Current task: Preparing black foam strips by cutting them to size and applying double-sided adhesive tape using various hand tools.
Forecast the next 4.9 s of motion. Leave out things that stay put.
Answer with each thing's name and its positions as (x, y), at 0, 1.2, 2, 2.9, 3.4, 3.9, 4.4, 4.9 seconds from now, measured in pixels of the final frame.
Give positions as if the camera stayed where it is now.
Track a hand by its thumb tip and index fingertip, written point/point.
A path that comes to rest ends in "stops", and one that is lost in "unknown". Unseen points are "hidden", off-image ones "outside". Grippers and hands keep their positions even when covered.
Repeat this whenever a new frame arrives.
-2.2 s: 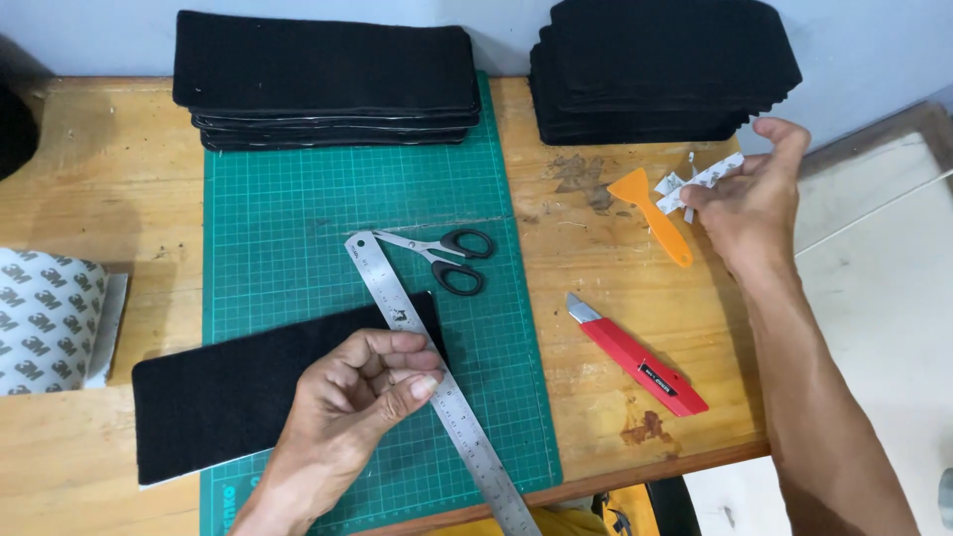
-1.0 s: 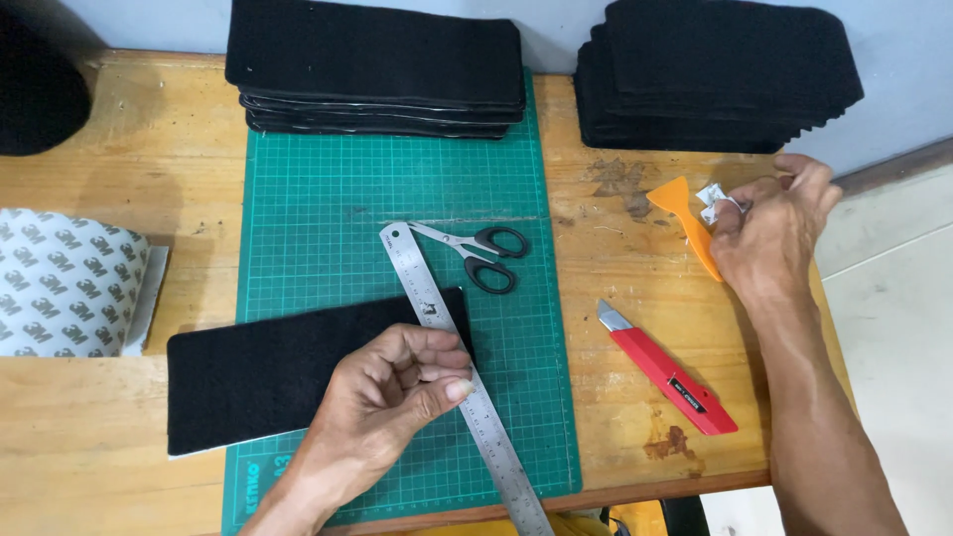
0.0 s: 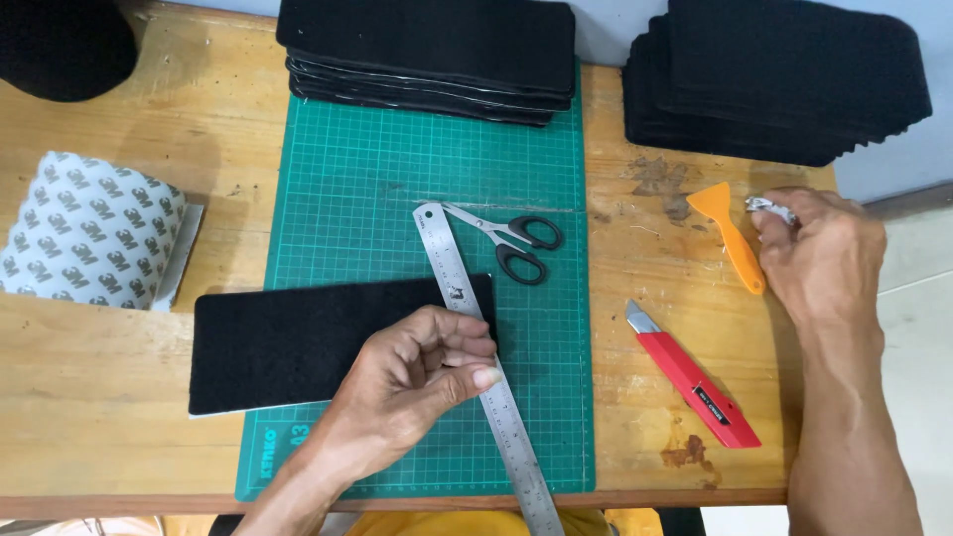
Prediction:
steel ruler: (488, 375) (484, 368) (482, 380) (483, 382) (491, 379) (480, 370) (485, 371) (587, 311)
black foam strip with 3M tape backing: (343, 342) (343, 342) (343, 342) (333, 360) (339, 347) (347, 327) (370, 324) (370, 333)
crumpled white tape scraps: (771, 210) (777, 218) (767, 220) (777, 229) (794, 227) (814, 225) stops
left hand: (488, 382)/(489, 337) (489, 395)/(490, 351) (474, 374)/(478, 340) (412, 371)/(400, 284) (426, 314)/(402, 296) (422, 282)/(400, 272) (422, 260)/(387, 256) (411, 277)/(385, 270)
right hand: (768, 213)/(766, 196) (759, 226)/(778, 206) (756, 230)/(776, 219) (815, 210)/(813, 191) (740, 201)/(734, 219) (477, 302)/(499, 261) (495, 322)/(512, 250) (576, 299)/(560, 284)

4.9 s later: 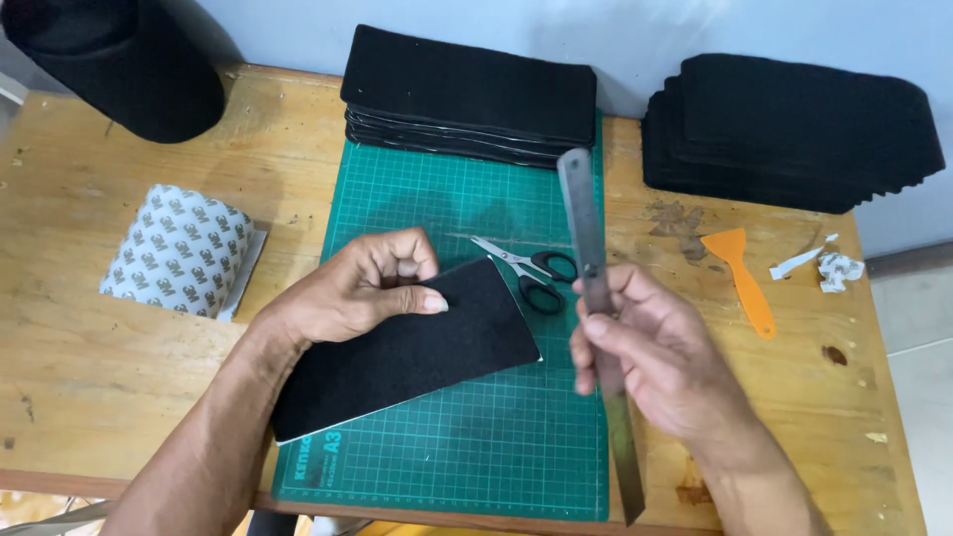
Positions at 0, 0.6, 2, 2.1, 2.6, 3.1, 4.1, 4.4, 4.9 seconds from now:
steel ruler: (605, 339) (603, 341) (519, 340) (536, 328) (678, 346) (680, 330) (661, 337) stops
black foam strip with 3M tape backing: (405, 350) (431, 372) (403, 290) (404, 293) (407, 308) (410, 316) (418, 319) (394, 316) (342, 344)
black-handled scissors: (526, 268) (526, 268) (526, 268) (527, 262) (524, 261) (537, 241) stops
left hand: (444, 301)/(421, 293) (477, 338)/(467, 324) (403, 227)/(376, 203) (409, 235)/(381, 205) (415, 251)/(386, 224) (421, 256)/(395, 234) (431, 271)/(435, 234) (420, 257)/(401, 233) (373, 258)/(382, 225)
right hand: (593, 327)/(579, 312) (546, 333)/(567, 309) (519, 367)/(515, 313) (536, 351)/(532, 304) (613, 328)/(611, 303) (628, 324)/(608, 278) (804, 327)/(790, 301) (746, 303)/(756, 286) (730, 295)/(758, 280)

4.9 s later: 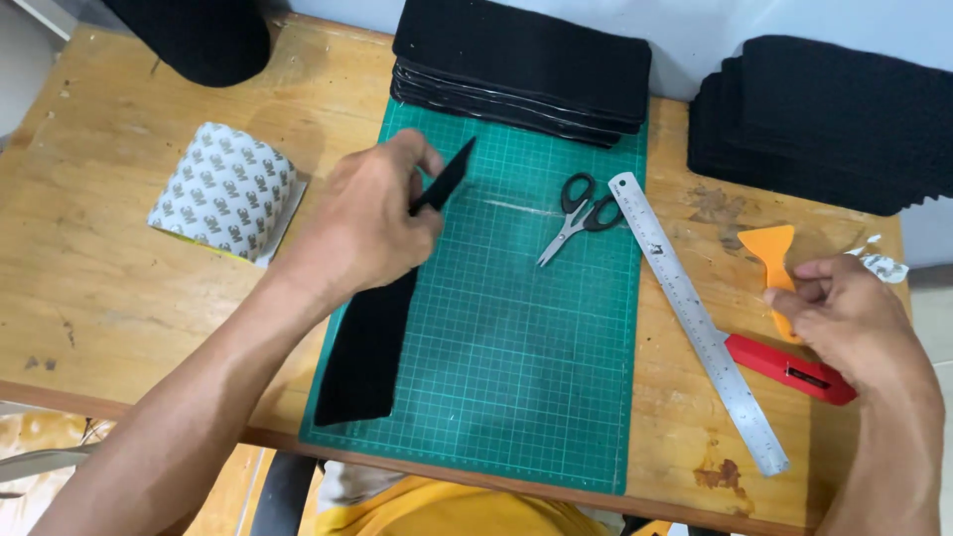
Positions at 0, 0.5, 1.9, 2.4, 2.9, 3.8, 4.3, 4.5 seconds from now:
black foam strip with 3M tape backing: (387, 298) (482, 331) (509, 333) (500, 331) stops
orange plastic scraper: (776, 274) (792, 267) (601, 257) (538, 311) (521, 264) (554, 345) (502, 202) (499, 199)
left hand: (422, 216)/(433, 185) (511, 315)/(531, 263) (538, 349)/(511, 293) (530, 396)/(507, 342) (535, 413)/(525, 357) (535, 431)/(507, 375) (527, 430)/(503, 370) (522, 434)/(501, 372)
right hand: (768, 291)/(797, 278) (790, 290)/(801, 288) (616, 313)/(613, 249) (545, 358)/(542, 303) (527, 296)/(523, 253) (574, 400)/(552, 342) (512, 233)/(503, 199) (509, 213)/(499, 193)

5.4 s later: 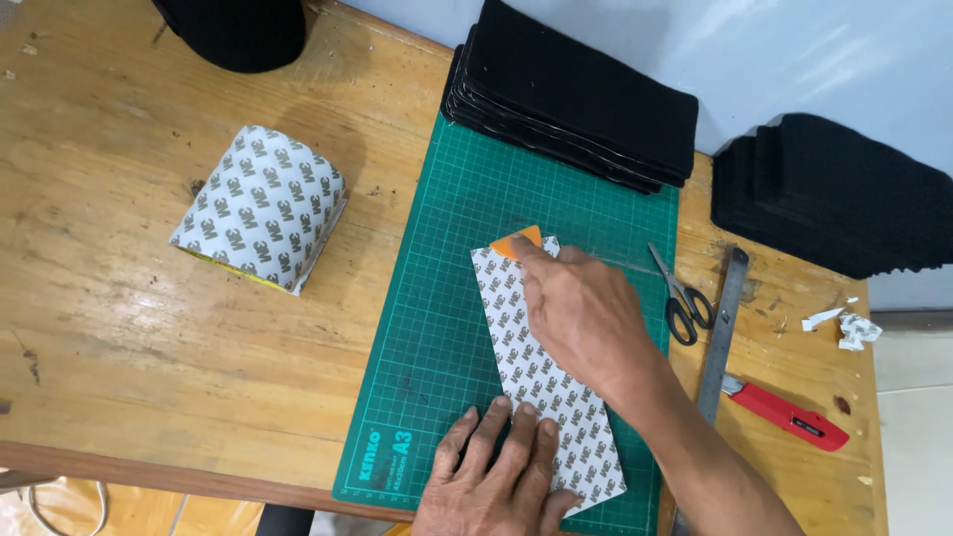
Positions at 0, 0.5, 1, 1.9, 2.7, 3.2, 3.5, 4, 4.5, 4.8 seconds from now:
orange plastic scraper: (517, 244) (554, 396) (498, 250) (504, 348) (524, 361) (488, 293) (490, 248) (542, 364) (490, 239) (552, 373)
left hand: (585, 491)/(553, 425) (579, 484)/(545, 435) (585, 488)/(545, 437) (554, 483)/(545, 450) (554, 479)/(538, 436) (572, 493)/(536, 438) (576, 493)/(539, 432) (574, 489)/(538, 432) (578, 490)/(537, 433) (574, 488)/(537, 425)
right hand: (527, 272)/(513, 235) (566, 449)/(552, 391) (507, 280)/(497, 243) (512, 405)/(500, 340) (536, 413)/(519, 354) (495, 338)/(485, 285) (507, 268)/(481, 245) (550, 420)/(535, 359) (498, 263)/(480, 233) (570, 426)/(546, 365)

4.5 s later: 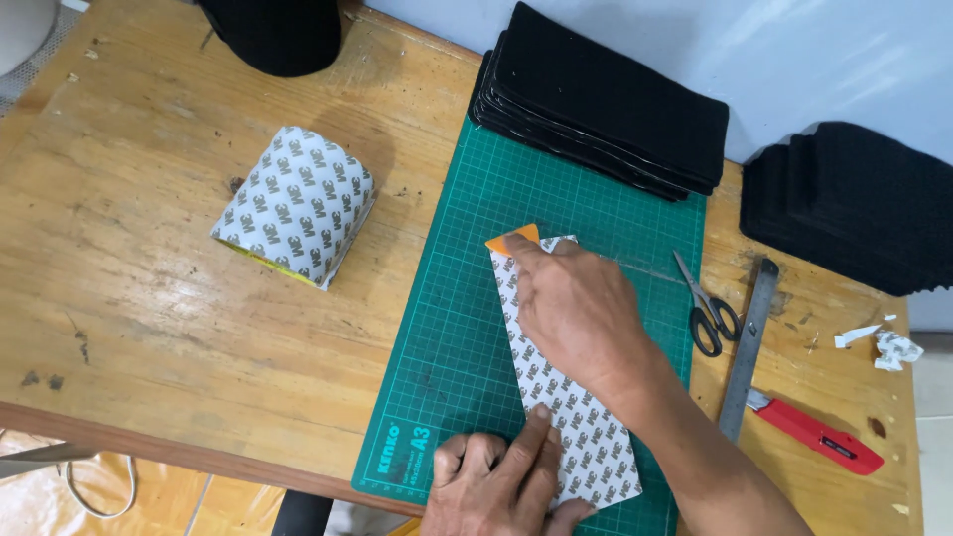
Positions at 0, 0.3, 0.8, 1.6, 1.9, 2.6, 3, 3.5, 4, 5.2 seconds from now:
black foam strip with 3M tape backing: (563, 372) (561, 367) (562, 368) (555, 361) (559, 367) (559, 367) (557, 365) (573, 380) (509, 321) (559, 376)
orange plastic scraper: (514, 241) (573, 376) (532, 262) (571, 323) (540, 226) (581, 310) (567, 263) (597, 240) (641, 262) (608, 406)
left hand: (597, 495)/(557, 435) (594, 492)/(557, 427) (596, 493)/(558, 436) (598, 491)/(564, 416) (597, 497)/(564, 415) (599, 495)/(564, 416) (592, 493)/(566, 414) (597, 463)/(577, 398) (475, 342)/(486, 284) (631, 526)/(609, 458)
right hand: (522, 265)/(504, 235) (589, 430)/(567, 368) (536, 291)/(526, 252) (575, 379)/(561, 315) (546, 256)/(530, 217) (592, 348)/(572, 299) (568, 304)/(561, 251) (607, 263)/(605, 215) (642, 295)/(642, 250) (625, 453)/(606, 405)

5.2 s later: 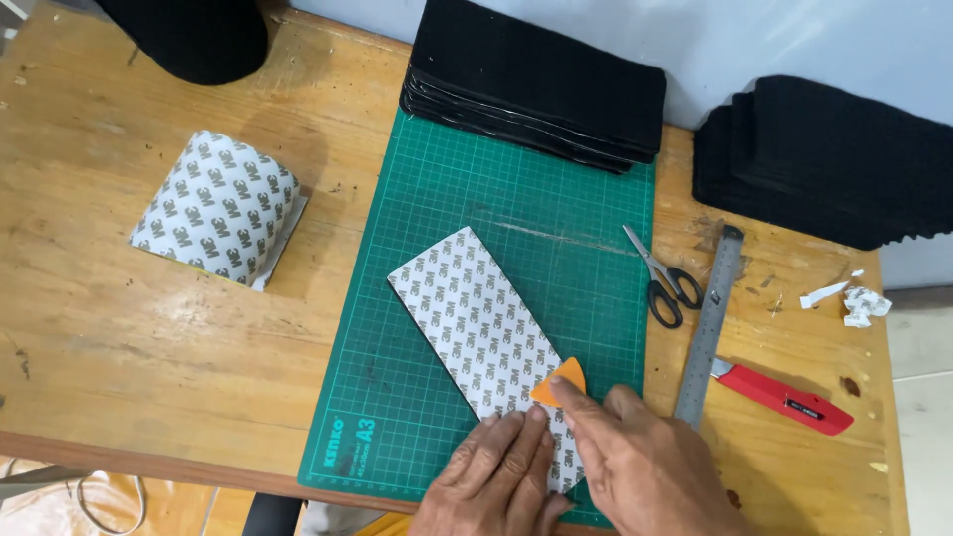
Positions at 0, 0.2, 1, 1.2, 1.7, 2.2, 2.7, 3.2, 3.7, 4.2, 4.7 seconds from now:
black foam strip with 3M tape backing: (500, 357) (492, 353) (494, 349) (492, 351) (501, 346) (498, 347) (497, 335) (498, 358) (493, 348) stops
orange plastic scraper: (558, 384) (527, 327) (517, 359) (477, 297) (513, 397) (487, 391) (431, 306) (399, 259) (518, 363) (425, 237) (528, 355)
left hand: (570, 500)/(552, 435) (567, 496)/(552, 436) (565, 480)/(548, 452) (569, 502)/(548, 448) (541, 499)/(551, 456) (526, 486)/(535, 459) (532, 468)/(544, 454) (546, 470)/(547, 446) (525, 453)/(531, 413) (549, 449)/(540, 438) (544, 444)/(547, 414)
right hand: (575, 430)/(555, 384) (540, 363)/(522, 319) (538, 404)/(517, 353) (485, 330)/(478, 287) (541, 454)/(515, 399) (508, 438)/(483, 391) (442, 340)/(430, 297) (411, 267)/(408, 256) (529, 405)/(510, 359) (436, 256)/(421, 235) (538, 397)/(527, 345)

